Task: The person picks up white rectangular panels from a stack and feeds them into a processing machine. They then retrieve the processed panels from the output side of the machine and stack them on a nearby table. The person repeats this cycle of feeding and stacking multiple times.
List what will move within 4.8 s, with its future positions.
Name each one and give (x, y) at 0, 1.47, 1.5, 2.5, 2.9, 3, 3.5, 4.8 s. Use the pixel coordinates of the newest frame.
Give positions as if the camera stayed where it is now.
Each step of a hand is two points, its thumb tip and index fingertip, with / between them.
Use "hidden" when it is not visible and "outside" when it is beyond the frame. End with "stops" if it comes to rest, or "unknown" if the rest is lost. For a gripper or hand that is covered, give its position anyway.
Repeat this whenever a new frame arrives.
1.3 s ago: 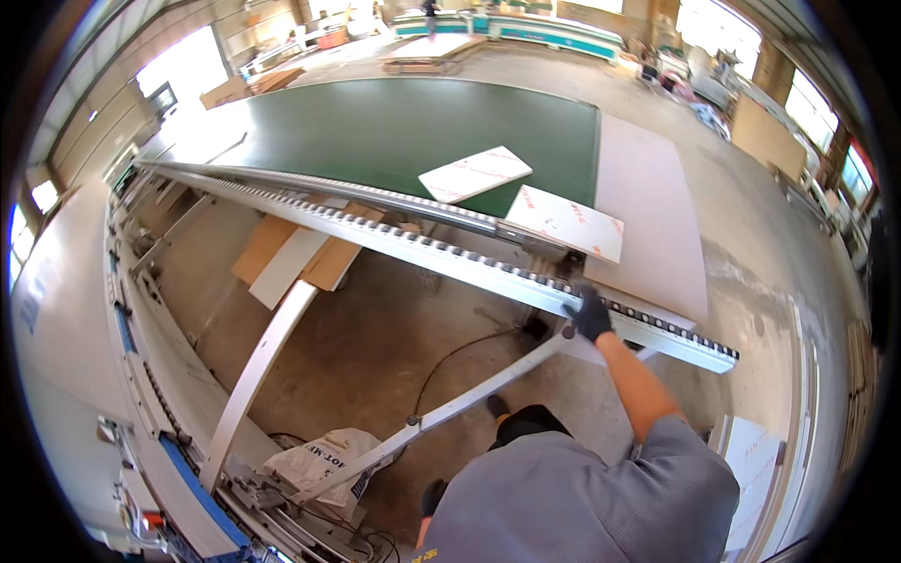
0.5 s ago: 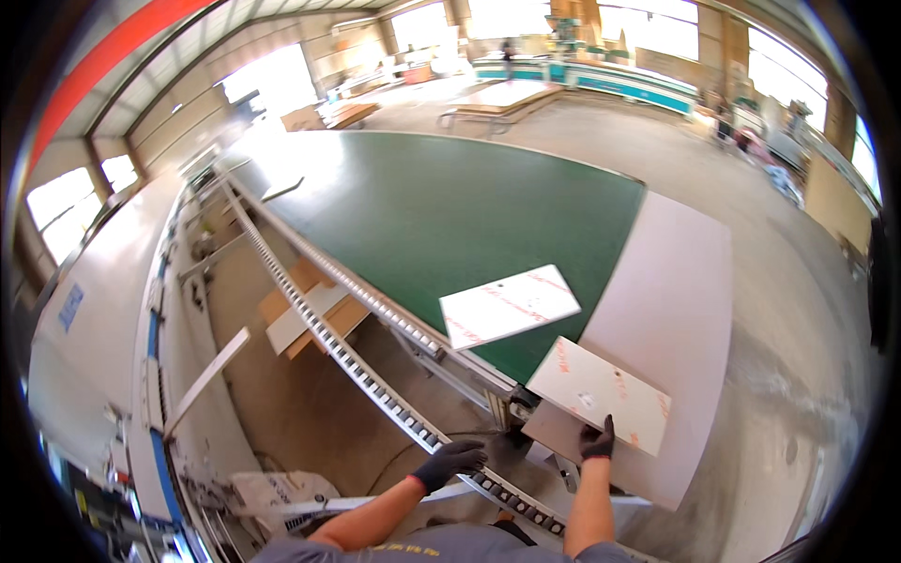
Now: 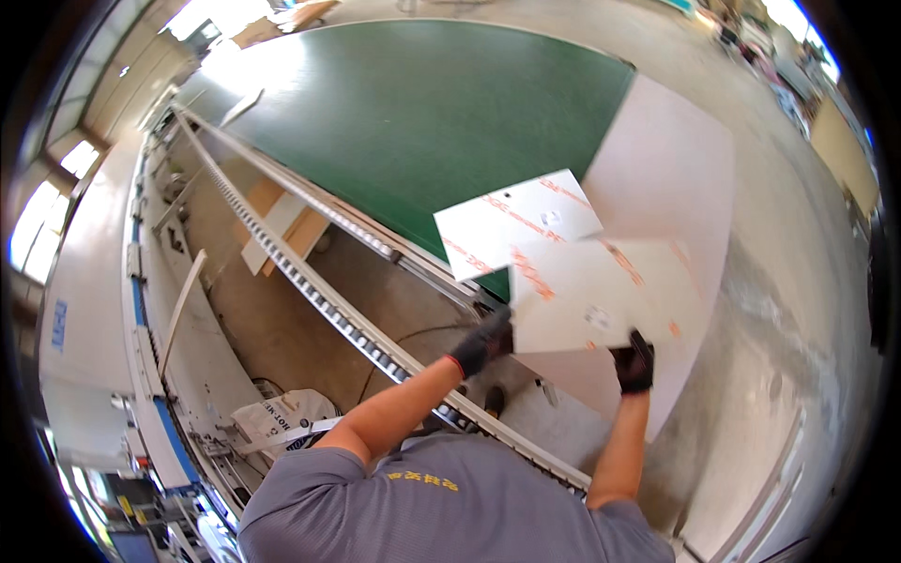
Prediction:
white panel with orange lettering: (602, 296) hidden hidden (576, 333) (594, 321) (601, 323) hidden hidden
white panel with orange lettering: (515, 221) (606, 320) (602, 324) (350, 256) (259, 455) (261, 468) (258, 515) (222, 460)
left hand: (509, 313)/(521, 313) (541, 338)/(534, 307) (538, 342)/(531, 312) (319, 335)/(321, 329) (273, 478)/(283, 474) (280, 493)/(292, 488) (287, 525)/(304, 521) (232, 477)/(236, 488)
right hand: (634, 333)/(630, 317) (576, 374)/(579, 384) (572, 378)/(576, 388) (516, 309)/(526, 290) (583, 327)/(608, 314) (584, 323)/(609, 310) (408, 315)/(412, 296) (458, 301)/(460, 300)

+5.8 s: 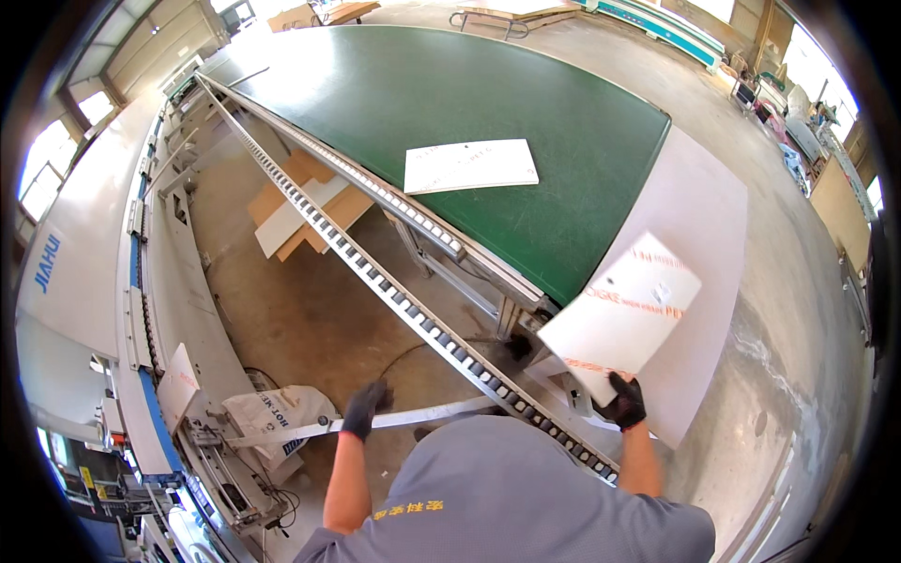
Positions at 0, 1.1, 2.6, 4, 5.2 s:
white panel with orange lettering: (621, 318) (283, 477) (278, 535) (228, 510) (139, 444)
white panel with orange lettering: (470, 166) (470, 166) (600, 261) (386, 279) (273, 311)
left hand: (381, 386)/(390, 388) (299, 505)/(311, 502) (297, 553)/(308, 538) (246, 519)/(251, 536) (275, 406)/(282, 394)
right hand: (612, 377)/(604, 369) (622, 287)/(609, 293) (599, 292)/(597, 284) (462, 348)/(456, 325) (363, 417)/(354, 396)

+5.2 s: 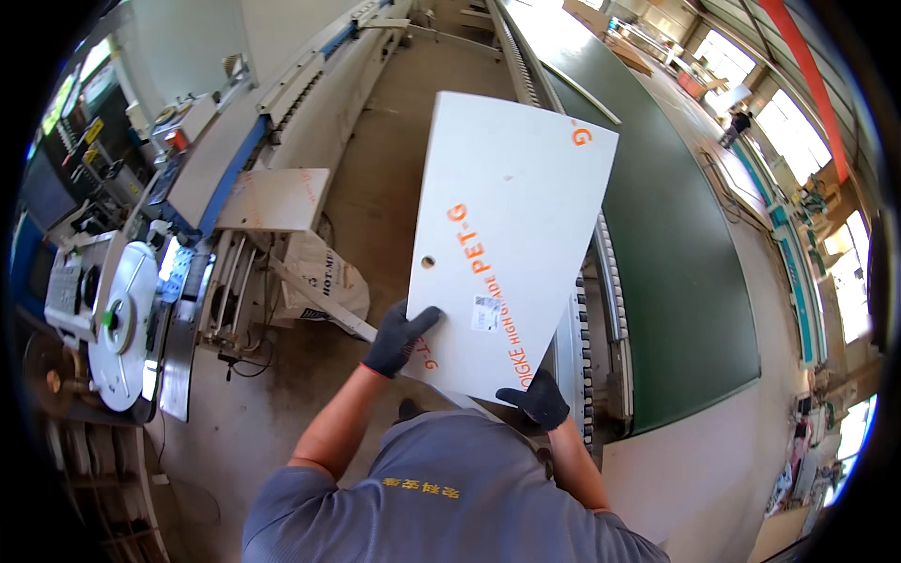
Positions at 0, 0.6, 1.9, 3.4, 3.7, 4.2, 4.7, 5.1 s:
white panel with orange lettering: (504, 242) (311, 331) (230, 351) (244, 308) (247, 289) (262, 239) (327, 114) (327, 114)
left hand: (435, 314)/(440, 307) (305, 391)/(309, 386) (230, 384)/(217, 393) (239, 335)/(220, 345) (237, 314)/(219, 322) (246, 246)/(236, 249) (366, 420)/(365, 414) (299, 440)/(291, 434)
right hand: (501, 396)/(504, 372) (569, 374)/(589, 346) (581, 375)/(601, 355) (581, 379)/(603, 359) (580, 376)/(602, 357) (569, 381)/(593, 366) (595, 388)/(593, 387) (521, 385)/(521, 374)

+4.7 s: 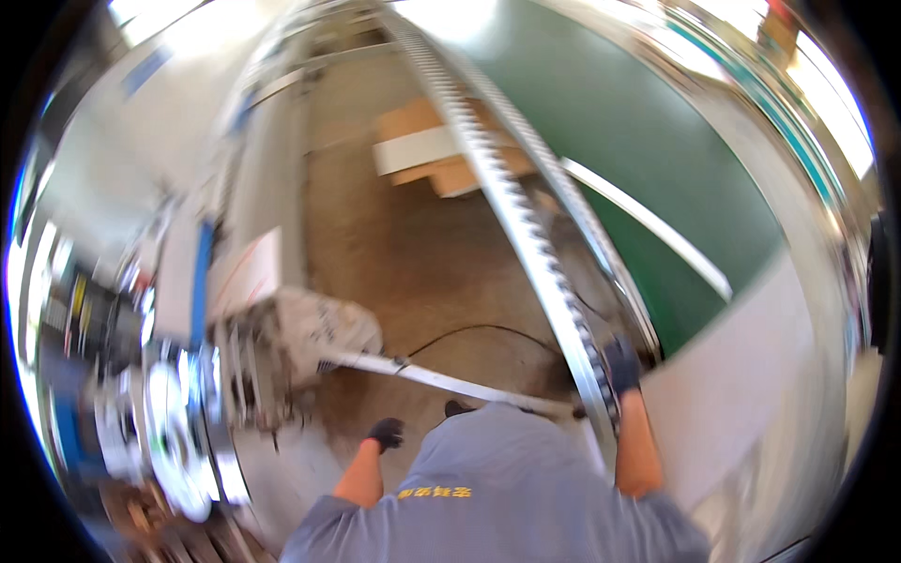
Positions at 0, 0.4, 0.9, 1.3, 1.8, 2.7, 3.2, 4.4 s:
long narrow white board strip: (652, 222) (652, 222) (652, 222) (652, 222) (652, 222) (719, 417) (651, 404) (635, 417)
small metal scraper blade: hidden hidden hidden hidden hidden (673, 490) (693, 441) (676, 438)
left hand: (404, 436)/(403, 432) (348, 474)/(340, 471) (206, 435)/(194, 433) (225, 445)/(228, 440) (567, 416)/(576, 411) (659, 395)/(675, 371) (578, 376)/(580, 357) (565, 436)/(566, 385)
right hand: (607, 342)/(605, 340) (524, 365)/(522, 352) (421, 409)/(421, 398) (378, 421)/(377, 406) (618, 420)/(611, 413) (665, 489)/(660, 477) (683, 431)/(683, 426) (665, 428)/(664, 428)

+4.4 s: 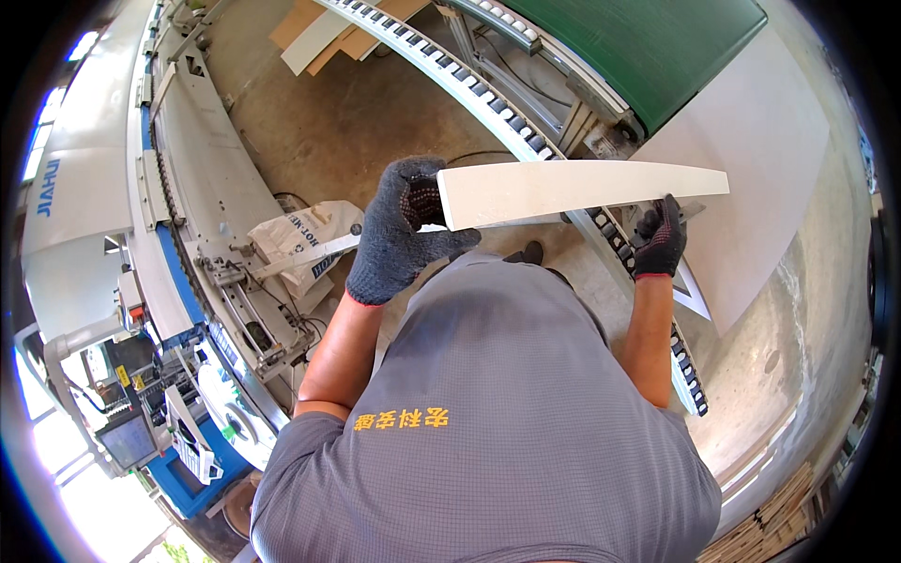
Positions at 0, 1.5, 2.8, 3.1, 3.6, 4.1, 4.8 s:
long narrow white board strip: (588, 186) (588, 202) (561, 193) (526, 206) (541, 213) (662, 168) (794, 387)
small metal scraper blade: (688, 211) (492, 226) (742, 159) (747, 171) (738, 188) (730, 201) hidden
left hand: (477, 240)/(446, 174) (501, 260)/(484, 190) (431, 286)/(388, 218) (386, 292)/(359, 241) (388, 266)/(394, 247) (584, 184)/(579, 148) (780, 429)/(812, 450)
right hand: (668, 200)/(667, 201) (544, 283)/(508, 216) (719, 140)/(711, 158) (718, 145)/(712, 137) (632, 190)/(625, 207) (716, 213)/(717, 194) (764, 415)/(822, 428)

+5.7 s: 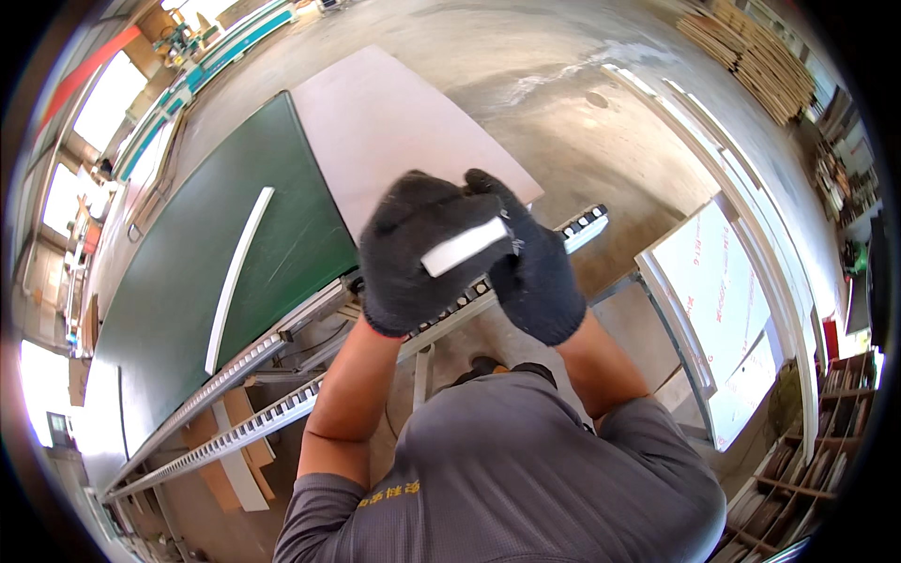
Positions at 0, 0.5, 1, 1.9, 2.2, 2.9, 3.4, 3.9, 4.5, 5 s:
long narrow white board strip: (465, 248) (398, 250) (259, 539) outside outside outside outside stops
long narrow white board strip: (235, 277) (235, 277) (235, 277) (235, 277) (235, 277) (235, 277) (235, 277) (235, 277) (367, 169) (349, 254)
left hand: (499, 240)/(493, 200) (473, 353)/(461, 318) outside outside outside outside (510, 508)/(513, 506) (509, 495)/(507, 499) (402, 425)/(395, 424) (359, 349)/(356, 347)
right hand: (499, 253)/(475, 177) (435, 214)/(400, 221) (391, 458)/(352, 458) (429, 561)/outside outside outside (361, 494)/(366, 479) (413, 264)/(405, 255) (384, 248)/(374, 248) (386, 257)/(380, 254)

